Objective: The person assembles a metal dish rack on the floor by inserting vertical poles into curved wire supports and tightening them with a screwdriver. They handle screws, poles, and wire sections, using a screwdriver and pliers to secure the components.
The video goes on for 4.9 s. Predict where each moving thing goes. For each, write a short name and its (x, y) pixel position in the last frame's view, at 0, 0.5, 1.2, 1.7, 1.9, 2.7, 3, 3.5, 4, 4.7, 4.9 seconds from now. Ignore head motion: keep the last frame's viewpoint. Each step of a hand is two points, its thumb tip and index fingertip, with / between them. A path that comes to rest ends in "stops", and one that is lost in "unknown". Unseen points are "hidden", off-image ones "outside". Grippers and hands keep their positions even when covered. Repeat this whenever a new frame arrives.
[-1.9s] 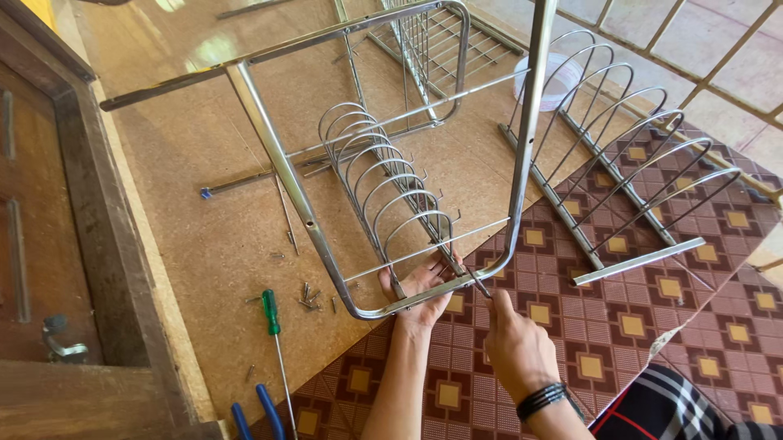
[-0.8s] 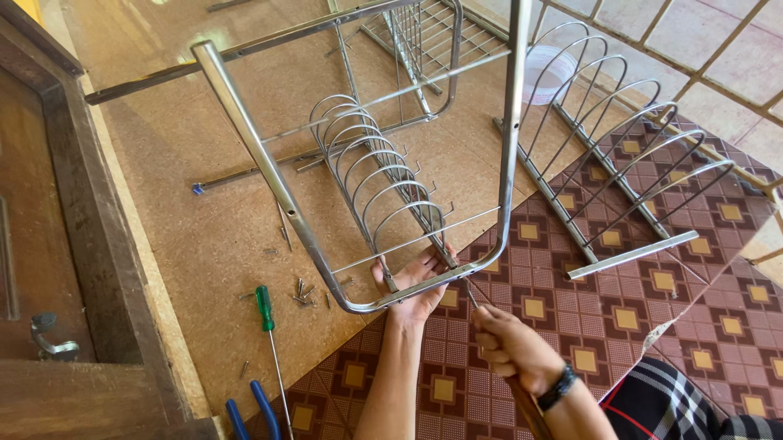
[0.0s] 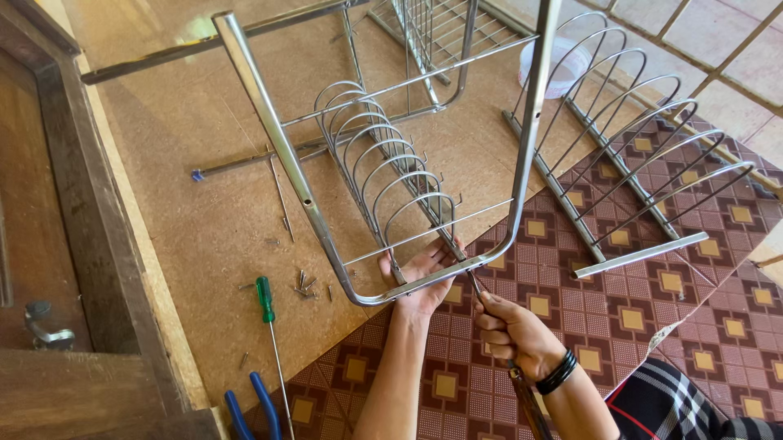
brown-handled screwdriver: (510, 364) (519, 360) (514, 357) (503, 323) (502, 333) (515, 346) (520, 345) (518, 350) (518, 350) (511, 347) (507, 347)
left hand: (377, 253)/(452, 236) (378, 259)/(452, 237) (380, 248)/(451, 235) (377, 249)/(449, 236) (378, 251)/(448, 237) (359, 254)/(440, 240) (393, 251)/(439, 239) (383, 243)/(439, 235) stops
right hand: (486, 295)/(482, 310) (489, 291)/(485, 306) (488, 282)/(481, 294) (476, 328)/(513, 293) (487, 338)/(509, 320) (515, 354)/(530, 342) (517, 355)/(530, 350) (515, 359)/(527, 351) (515, 359)/(526, 349) (507, 363)/(514, 341) (504, 357)/(512, 342)

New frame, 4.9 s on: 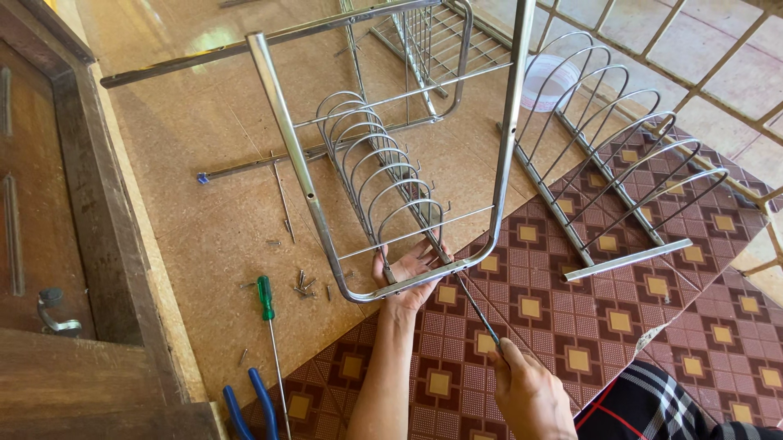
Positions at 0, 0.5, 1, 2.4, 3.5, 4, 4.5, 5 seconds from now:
brown-handled screwdriver: (498, 345) (497, 349) (490, 345) (494, 354) (497, 355) (499, 355) (499, 351) (496, 303)
right hand: (495, 355)/(503, 340) (510, 347)/(488, 359) (502, 351)/(491, 363) (486, 330)/(471, 336) (483, 302)/(474, 312) (480, 294)/(472, 306) (471, 291)/(466, 301) (476, 307)/(501, 279)

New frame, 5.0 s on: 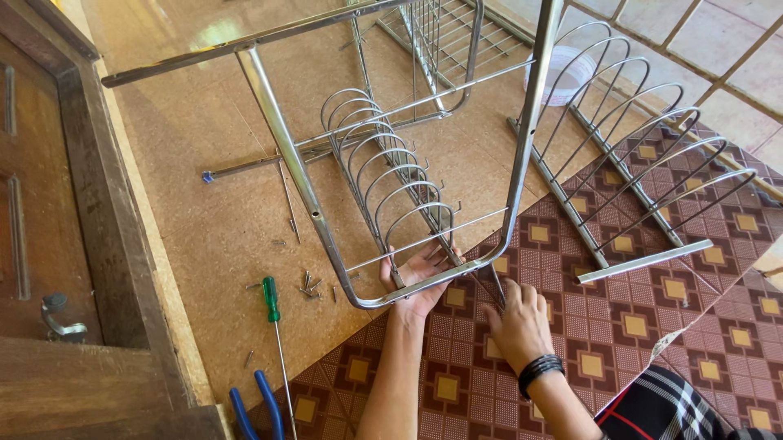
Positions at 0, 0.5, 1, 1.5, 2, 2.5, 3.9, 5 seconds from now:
brown-handled screwdriver: (504, 306) (528, 343) (511, 344) (511, 343) (512, 343) (499, 345) (473, 364) (460, 368)
right hand: (484, 309)/(510, 281) (526, 356)/(533, 343) (513, 367)/(514, 336) (513, 366)/(517, 337) (513, 366)/(517, 335) (508, 356)/(506, 341) (474, 380)/(483, 365) (456, 381)/(462, 354)

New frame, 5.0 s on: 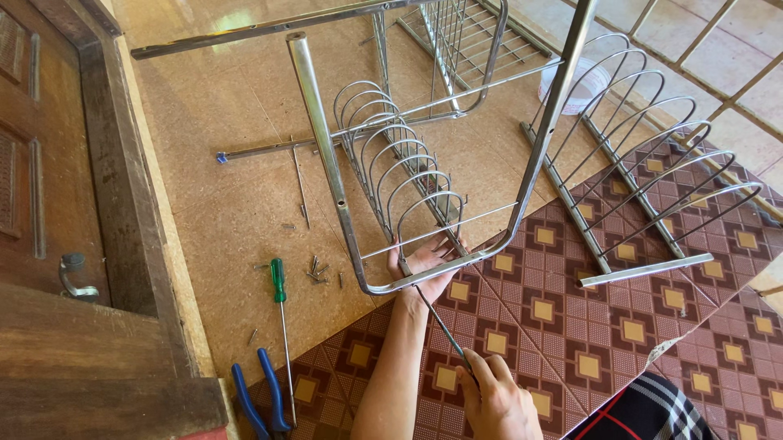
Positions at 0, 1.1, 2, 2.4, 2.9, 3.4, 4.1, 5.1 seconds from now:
brown-handled screwdriver: (465, 359) (453, 361) (453, 351) (477, 342) (511, 309) (520, 306) stops
U-shaped metal frame with small wire rack: (414, 185) (414, 188) (415, 185) (418, 186) (407, 191) (435, 202) (418, 213) (412, 214)
left hand: (390, 237)/(450, 231) (392, 243)/(453, 230) (395, 240)/(454, 231) (408, 237)/(453, 234) (391, 249)/(364, 225) (352, 272)/(386, 240) (355, 281)/(370, 289) (377, 297)/(369, 300)
right hand: (460, 371)/(467, 346) (461, 361)/(446, 369) (453, 355)/(449, 354) (485, 350)/(483, 348) (524, 321)/(519, 302) (533, 322)/(529, 300) (538, 318)/(535, 298) (532, 314)/(525, 297)

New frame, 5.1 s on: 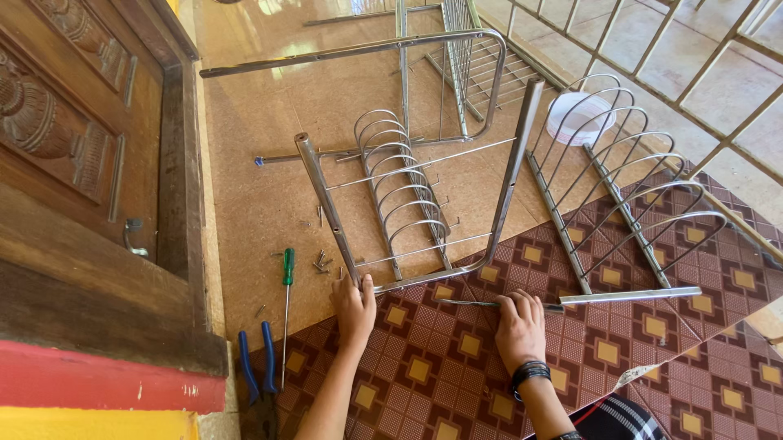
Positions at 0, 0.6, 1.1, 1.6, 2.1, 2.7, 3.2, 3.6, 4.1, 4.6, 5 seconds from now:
brown-handled screwdriver: (503, 306) (469, 289) (475, 289) (475, 289) (475, 289) (475, 289) (475, 289) (475, 289) (475, 289) (475, 289) (471, 300)
U-shaped metal frame with small wire rack: (406, 210) (403, 203) (410, 201) (411, 200) (406, 199) (403, 192) (406, 194) (401, 193) (385, 217) (348, 193) (357, 197)
large arched wire plate rack: (617, 198) (617, 198) (617, 198) (609, 196) (621, 216) (618, 227) (592, 203) stops
left hand: (369, 277)/(363, 279) (412, 287)/(411, 282) (407, 287)/(410, 277) (408, 287)/(407, 278) (405, 286)/(404, 278) (333, 229)/(340, 210) (382, 232)/(398, 246) (378, 239)/(391, 247) (385, 268)/(390, 286) (375, 225)/(381, 245) (387, 235)/(388, 240)
right hand: (502, 307)/(497, 291) (471, 287)/(476, 269) (530, 273)/(542, 264) (600, 231)/(582, 235) (673, 234)/(634, 260) (711, 247)/(652, 281) (619, 232)/(651, 232) (506, 207)/(557, 180) (476, 183)/(490, 175) (456, 233)/(468, 221) (459, 282)/(457, 274)

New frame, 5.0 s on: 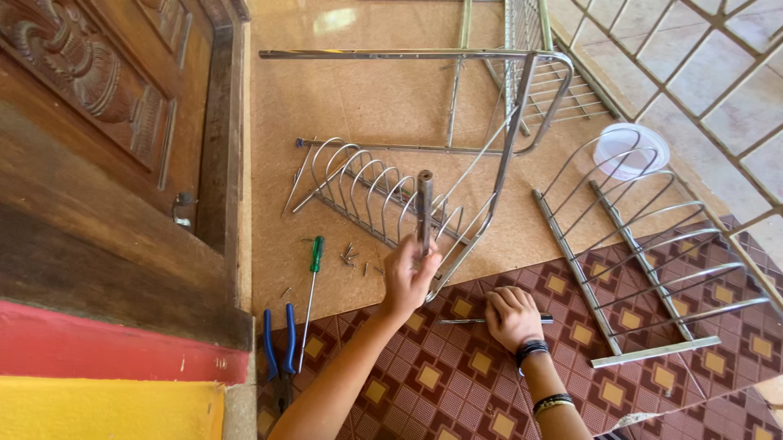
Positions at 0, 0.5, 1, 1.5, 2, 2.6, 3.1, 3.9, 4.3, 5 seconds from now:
brown-handled screwdriver: (495, 320) (502, 313) (512, 305) (530, 305) (544, 311) (533, 282) (528, 267) (601, 350) (459, 320) (460, 322)
large arched wire plate rack: (642, 254) (642, 254) (642, 254) (642, 254) (606, 242) (617, 251) (619, 250) (593, 263) (634, 261) (641, 258)
left hand: (433, 253)/(430, 255) (414, 297)/(411, 298) (511, 311)/(503, 304) (543, 317)/(531, 297) (574, 325)/(548, 304) (545, 287)/(539, 291) (544, 274)/(532, 279) (618, 368)/(616, 324) (511, 321)/(498, 306) (423, 304)/(425, 304)
right hand: (489, 303)/(488, 294) (506, 305)/(509, 294) (530, 308)/(534, 296) (669, 303)/(643, 298) (598, 316)/(593, 315) (648, 312)/(641, 317) (632, 312)/(628, 312) (673, 296)/(660, 295) (764, 272)/outside (583, 240)/(585, 243)

